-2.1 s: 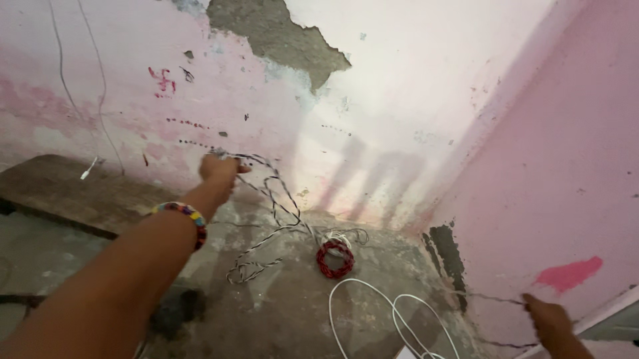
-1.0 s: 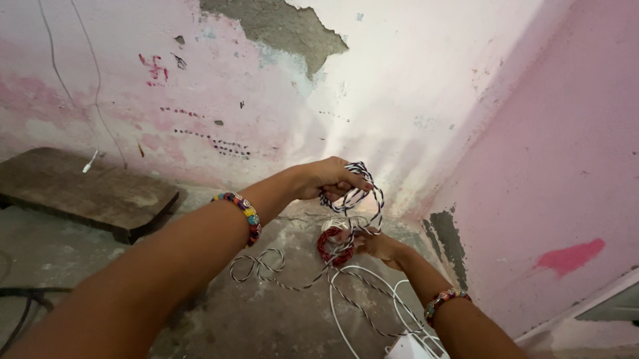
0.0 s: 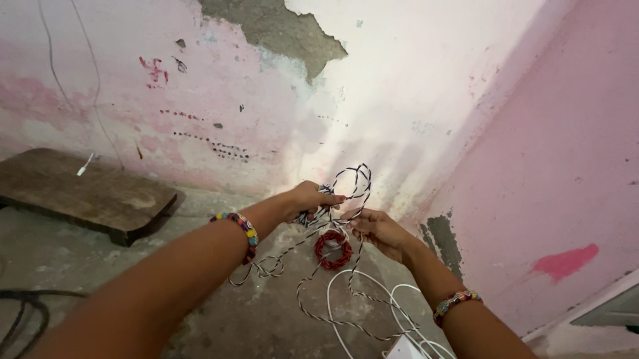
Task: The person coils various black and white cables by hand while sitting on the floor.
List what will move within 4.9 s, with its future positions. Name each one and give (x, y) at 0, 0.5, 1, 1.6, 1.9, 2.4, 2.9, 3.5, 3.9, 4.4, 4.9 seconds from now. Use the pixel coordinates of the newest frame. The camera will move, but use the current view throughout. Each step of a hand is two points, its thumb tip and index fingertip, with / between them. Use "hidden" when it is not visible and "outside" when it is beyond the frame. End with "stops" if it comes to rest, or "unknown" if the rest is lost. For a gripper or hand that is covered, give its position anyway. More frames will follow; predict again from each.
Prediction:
black and white twisted cable: (334, 204) (338, 210) (337, 218) (338, 217) (341, 221) (328, 219) (335, 222) (338, 217) (339, 215) (327, 215) (332, 215)
left hand: (344, 202)/(329, 209) (347, 218)/(339, 220) (351, 218)/(346, 224) (349, 217)/(344, 223) (357, 217)/(355, 223) (347, 218)/(331, 220) (350, 219)/(349, 227) (361, 215)/(348, 220) (357, 212)/(356, 219) (348, 212)/(336, 215) (351, 213)/(339, 215)
right hand: (352, 223)/(344, 220) (365, 212)/(356, 208) (420, 207)/(416, 202) (407, 239)/(403, 229) (370, 228)/(363, 221) (428, 204)/(423, 207) (394, 249)/(389, 244) (372, 213)/(369, 215) (391, 207)/(392, 215) (432, 214)/(433, 218) (380, 255)/(372, 242)

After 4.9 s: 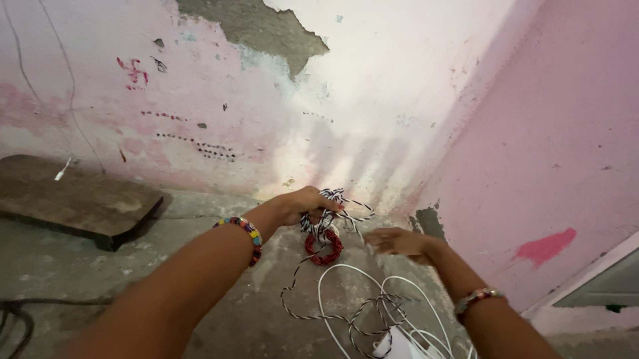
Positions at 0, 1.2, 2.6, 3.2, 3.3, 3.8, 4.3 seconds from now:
black and white twisted cable: (323, 211) (313, 215) (350, 202) (364, 194) (363, 193) (361, 198) (338, 187)
left hand: (343, 209)/(331, 211) (334, 208)/(329, 219) (364, 184)/(365, 199) (373, 167)/(363, 177) (374, 166)/(361, 175) (379, 174)/(364, 182) (348, 165)/(342, 177)
right hand: (373, 248)/(365, 236) (428, 234)/(431, 233) (396, 199)/(397, 195) (425, 230)/(430, 237) (420, 232)/(421, 237) (368, 217)/(364, 205) (372, 215)/(375, 217)

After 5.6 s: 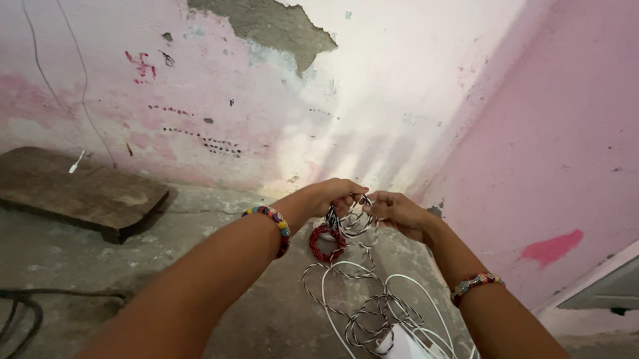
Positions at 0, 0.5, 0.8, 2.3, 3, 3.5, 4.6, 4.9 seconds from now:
left hand: (366, 189)/(355, 199) (375, 189)/(349, 196) (371, 176)/(351, 189) (370, 192)/(346, 211) (347, 172)/(346, 191) (366, 180)/(347, 202) (375, 183)/(351, 205) (375, 184)/(349, 201)
right hand: (365, 210)/(363, 205) (374, 192)/(367, 193) (376, 178)/(360, 191) (351, 207)/(355, 208) (360, 193)/(356, 197) (354, 197)/(350, 195) (352, 201)/(350, 202) (356, 204)/(354, 197)

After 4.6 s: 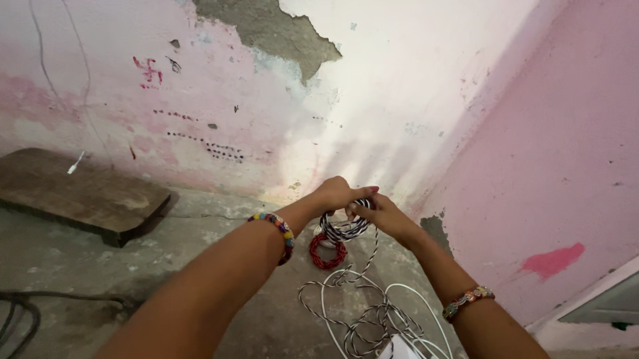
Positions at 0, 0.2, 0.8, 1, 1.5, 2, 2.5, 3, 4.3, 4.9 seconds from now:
black and white twisted cable: (345, 219) (348, 219) (349, 223) (344, 225) (349, 214) (354, 203) (347, 223) (348, 213) (362, 208) (355, 214)
left hand: (377, 190)/(352, 211) (376, 190)/(350, 208) (350, 174)/(350, 205) (364, 181)/(346, 210) (362, 175)/(347, 200) (346, 166)/(344, 188) (356, 170)/(349, 199) (362, 166)/(349, 196) (356, 174)/(354, 197) (352, 164)/(344, 197)
right hand: (353, 207)/(351, 208) (357, 210)/(355, 203) (358, 209)/(364, 208) (350, 209)/(355, 204) (354, 204)/(356, 193) (353, 195)/(359, 206) (348, 209)/(356, 204) (352, 198)/(352, 194) (369, 199)/(375, 207) (354, 203)/(361, 208)

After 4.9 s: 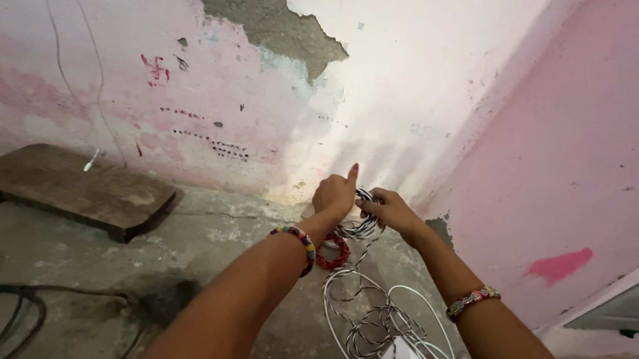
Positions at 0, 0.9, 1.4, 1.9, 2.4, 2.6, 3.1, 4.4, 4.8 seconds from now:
black and white twisted cable: (358, 215) (351, 220) (345, 218) (320, 205) (308, 201) (307, 200) (313, 202) (357, 210) (355, 229)
left hand: (356, 166)/(348, 198) (337, 164)/(348, 196) (365, 176)/(343, 204) (333, 163)/(317, 193) (312, 158)/(301, 185) (308, 156)/(297, 181) (309, 159)/(301, 182) (329, 178)/(346, 206) (374, 183)/(358, 207)
right hand: (358, 204)/(364, 210) (361, 212)/(372, 213) (347, 210)/(351, 201) (380, 204)/(371, 214) (376, 233)/(394, 240) (383, 226)/(395, 226) (387, 234)/(390, 245) (358, 199)/(358, 208) (361, 215)/(357, 214)

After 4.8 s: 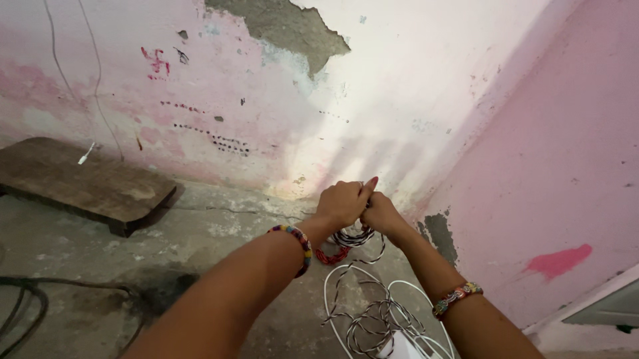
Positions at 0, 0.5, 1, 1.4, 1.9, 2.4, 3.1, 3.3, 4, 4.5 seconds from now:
black and white twisted cable: (353, 225) (347, 216) (354, 199) (350, 215) (350, 221) (349, 209) (349, 225) (348, 224) (358, 225) (354, 226)
left hand: (373, 179)/(357, 203) (352, 166)/(347, 196) (318, 176)/(336, 190) (353, 165)/(349, 196) (358, 174)/(349, 198) (341, 172)/(342, 199) (367, 177)/(349, 204) (367, 174)/(347, 205) (361, 173)/(347, 205) (370, 172)/(353, 200)
right hand: (359, 211)/(355, 210) (352, 207)/(354, 204) (359, 191)/(359, 201) (353, 203)/(351, 201) (352, 210)/(350, 210) (355, 205)/(360, 210) (354, 213)/(357, 197) (357, 215)/(362, 203) (358, 216)/(366, 207) (352, 216)/(351, 205)

